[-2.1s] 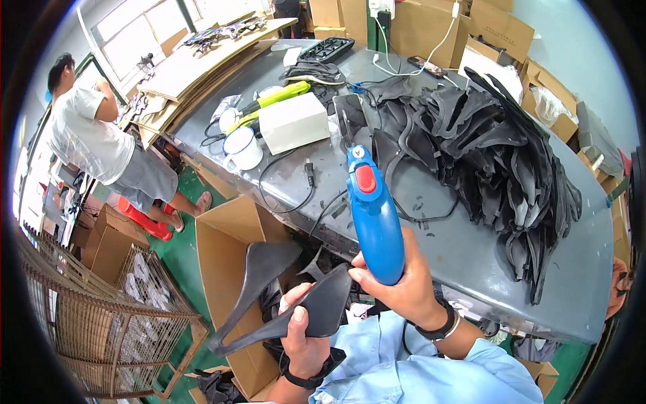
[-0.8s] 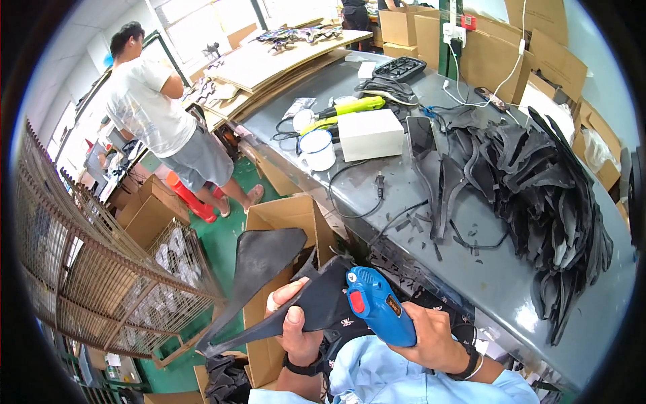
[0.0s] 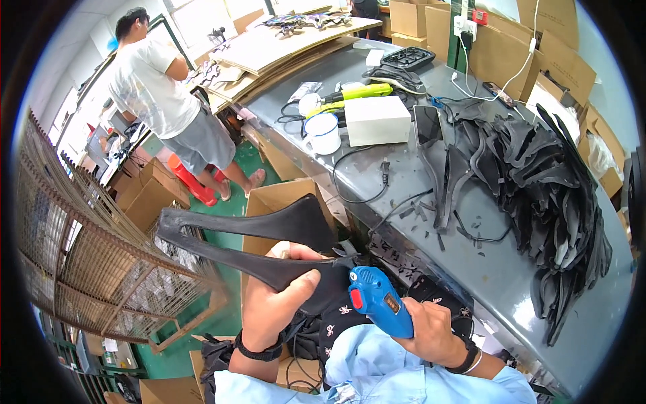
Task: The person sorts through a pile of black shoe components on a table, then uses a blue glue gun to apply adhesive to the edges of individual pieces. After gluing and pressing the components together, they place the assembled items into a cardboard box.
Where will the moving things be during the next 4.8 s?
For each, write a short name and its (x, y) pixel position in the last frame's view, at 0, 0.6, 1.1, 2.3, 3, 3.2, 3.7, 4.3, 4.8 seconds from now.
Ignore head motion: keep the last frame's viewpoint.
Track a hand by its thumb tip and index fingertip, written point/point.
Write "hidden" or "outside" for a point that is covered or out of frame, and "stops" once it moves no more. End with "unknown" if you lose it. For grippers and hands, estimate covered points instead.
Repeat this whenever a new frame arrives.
blue electric cutter with red button: (380, 301) (416, 277) (414, 278) (482, 219) (494, 222) (416, 265) (380, 288) (437, 229) (469, 211)
black V-shaped shoe piece: (268, 250) (275, 265) hidden hidden hidden hidden hidden hidden hidden
black V-shaped shoe piece: (446, 177) (446, 177) (446, 177) (406, 255) (390, 265) (360, 244) (343, 240) (377, 273) (388, 282)
left hand: (313, 273)/(314, 258) (276, 265)/(280, 267) (427, 196)/(416, 187) (398, 268)/(400, 241) (358, 257)/(378, 248) (320, 263)/(358, 236) (318, 304)/(349, 243) (350, 292)/(349, 265) (375, 315)/(373, 299)
right hand: (393, 331)/(401, 298) (408, 312)/(428, 280) (411, 311)/(433, 280) (447, 259)/(483, 234) (459, 260)/(482, 242) (401, 308)/(431, 274) (373, 328)/(401, 292) (405, 292)/(440, 245) (435, 264)/(458, 227)

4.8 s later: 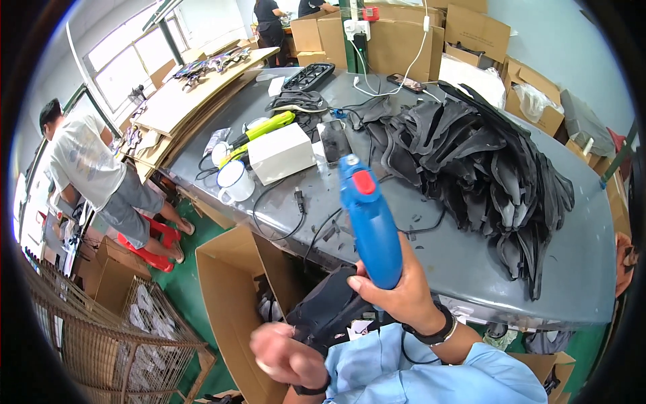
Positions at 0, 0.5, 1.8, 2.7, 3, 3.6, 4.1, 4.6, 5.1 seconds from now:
blue electric cutter with red button: (370, 222) (367, 236) (328, 317) (329, 319) (331, 319) (327, 330) (322, 333) (321, 330) (327, 320)
black V-shaped shoe piece: (325, 308) (292, 324) (220, 330) (226, 338) (220, 335) (232, 292) (264, 312) (257, 316) (244, 345)
left hand: (311, 346)/(303, 332) (277, 328)/(310, 293) (216, 315)/(234, 287) (253, 307)/(244, 288) (265, 303)/(257, 286) (286, 308)/(289, 285) (319, 307)/(318, 290) (233, 302)/(248, 268) (245, 317)/(232, 289)
right hand: (350, 284)/(365, 241) (354, 296)/(356, 261) (339, 349)/(348, 312) (343, 355)/(348, 315) (343, 357)/(350, 315) (340, 363)/(345, 324) (336, 375)/(337, 324) (343, 368)/(335, 326) (347, 354)/(349, 316)

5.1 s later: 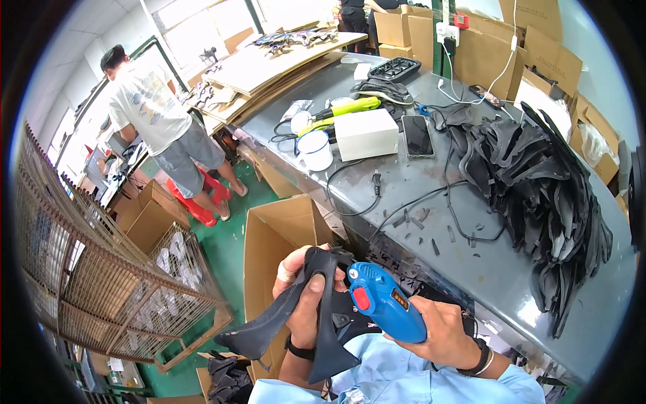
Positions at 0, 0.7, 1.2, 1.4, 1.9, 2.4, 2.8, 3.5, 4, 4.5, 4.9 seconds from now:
blue electric cutter with red button: (386, 301) (394, 302) (378, 320) (375, 322) (383, 307) (379, 307) (373, 308) (373, 307) (371, 317) (436, 223) (397, 289)
black V-shaped shoe piece: (298, 308) (267, 315) (235, 297) (245, 302) (292, 277) (309, 294) (312, 300) (306, 301) (325, 338) (374, 291) (304, 268)
left hand: (319, 278)/(310, 248) (319, 280)/(328, 255) (325, 300)/(339, 283) (335, 300)/(350, 283) (331, 273)/(329, 231) (308, 270)/(285, 245) (320, 279)/(296, 256) (331, 282)/(321, 259) (354, 312)/(365, 280) (388, 327)/(403, 290) (304, 276)/(311, 260)
right hand: (391, 340)/(409, 301) (398, 337)/(416, 303) (399, 346)/(401, 317) (397, 350)/(399, 318) (396, 338)/(403, 306) (383, 344)/(400, 309) (374, 348)/(394, 309) (389, 336)/(396, 306) (388, 349)/(397, 312) (410, 280)/(423, 249) (399, 321)/(419, 289)

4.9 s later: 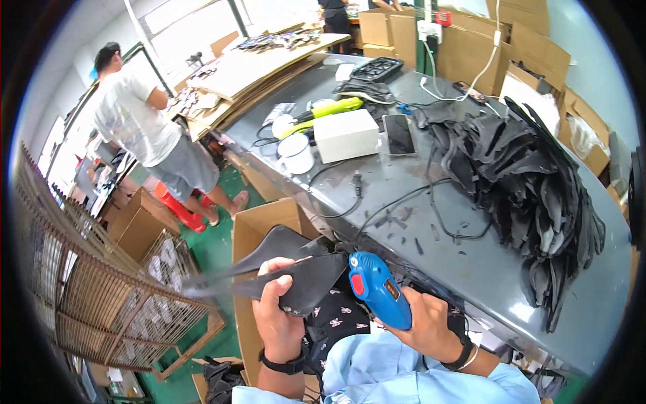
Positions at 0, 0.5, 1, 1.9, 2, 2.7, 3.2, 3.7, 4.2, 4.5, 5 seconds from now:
blue electric cutter with red button: (380, 290) (368, 306) (414, 265) (431, 277) (431, 277) (464, 220) (369, 296) (376, 284) (425, 213) (395, 249) (363, 299)
black V-shaped shoe piece: (283, 273) (269, 266) (265, 271) hidden hidden hidden hidden hidden hidden hidden hidden
black V-shaped shoe piece: hidden hidden hidden (483, 139) (482, 139) (396, 276) (322, 244) (344, 256) (354, 294) (308, 295) (267, 302)
left hand: (282, 280)/(290, 264) (312, 279)/(305, 268) (253, 271)/(256, 270) (480, 152)/(471, 158) (481, 153)/(472, 159) (373, 282)/(392, 280) (295, 303)/(320, 255) (326, 297)/(332, 272) (389, 329)/(393, 317) (311, 290)/(336, 255) (272, 295)/(286, 253)
right hand: (383, 322)/(401, 290) (380, 331)/(388, 305) (398, 301)/(421, 270) (414, 309)/(446, 277) (416, 309)/(448, 277) (442, 256)/(462, 236) (363, 335)/(390, 296) (364, 330)/(394, 285) (395, 273)/(414, 238) (373, 310)/(401, 261) (360, 341)/(384, 298)

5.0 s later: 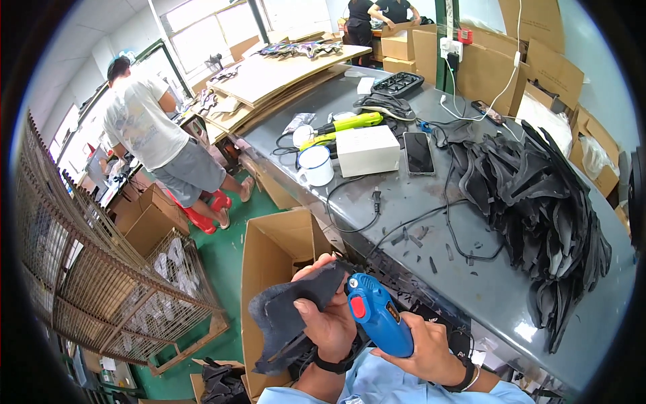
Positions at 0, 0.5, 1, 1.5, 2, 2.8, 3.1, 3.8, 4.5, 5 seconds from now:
blue electric cutter with red button: (380, 314) (388, 314) (387, 318) (386, 318) (381, 324) (398, 303) (371, 329) (385, 317) (379, 328) (374, 328)
black V-shaped shoe piece: (288, 313) (273, 297) (277, 299) (277, 307) (280, 255) (335, 292) (313, 301) (291, 330) (242, 304) (272, 298)
left hand: (293, 306)/(310, 265) (292, 284)/(314, 260) (324, 291)/(318, 267) (332, 288)/(322, 266) (343, 296)/(348, 276) (381, 333)/(387, 304) (315, 288)/(330, 255) (328, 289)/(324, 268) (332, 306)/(340, 292) (349, 309)/(356, 287)
right hand: (372, 355)/(400, 315) (387, 349)/(409, 314) (385, 350)/(408, 318) (382, 358)/(405, 318) (391, 353)/(401, 321) (385, 348)/(407, 307) (379, 364)/(391, 326) (387, 355)/(406, 318) (398, 356)/(401, 326) (389, 357)/(394, 326)

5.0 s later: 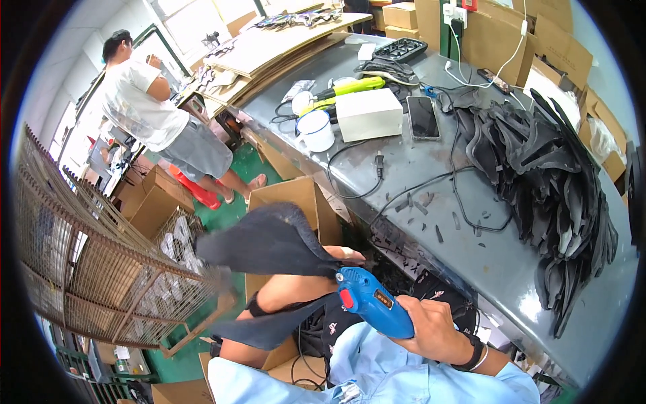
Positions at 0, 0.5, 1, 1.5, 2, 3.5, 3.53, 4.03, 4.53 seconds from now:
blue electric cutter with red button: (374, 301) (382, 291) (376, 291) (375, 295) (394, 265) (393, 281) (393, 282) (388, 288) (425, 262)
black V-shaped shoe piece: (268, 271) (299, 271) (306, 285) (302, 285) (352, 303) (288, 243) (288, 241) (276, 235) (280, 235)
left hand: (348, 281)/(355, 257) (296, 240)/(281, 219) (316, 261)/(296, 238) (333, 266)/(332, 243) (377, 318)/(388, 274) (298, 270)/(303, 244) (299, 268)/(306, 242) (314, 262)/(318, 240) (273, 235)/(276, 233)
right hand: (391, 332)/(396, 300) (388, 326)/(402, 293) (377, 332)/(397, 293) (388, 325)/(398, 295) (387, 314)/(410, 271) (390, 318)/(415, 282) (392, 317)/(416, 283) (401, 316)/(410, 289) (412, 299)/(437, 267)

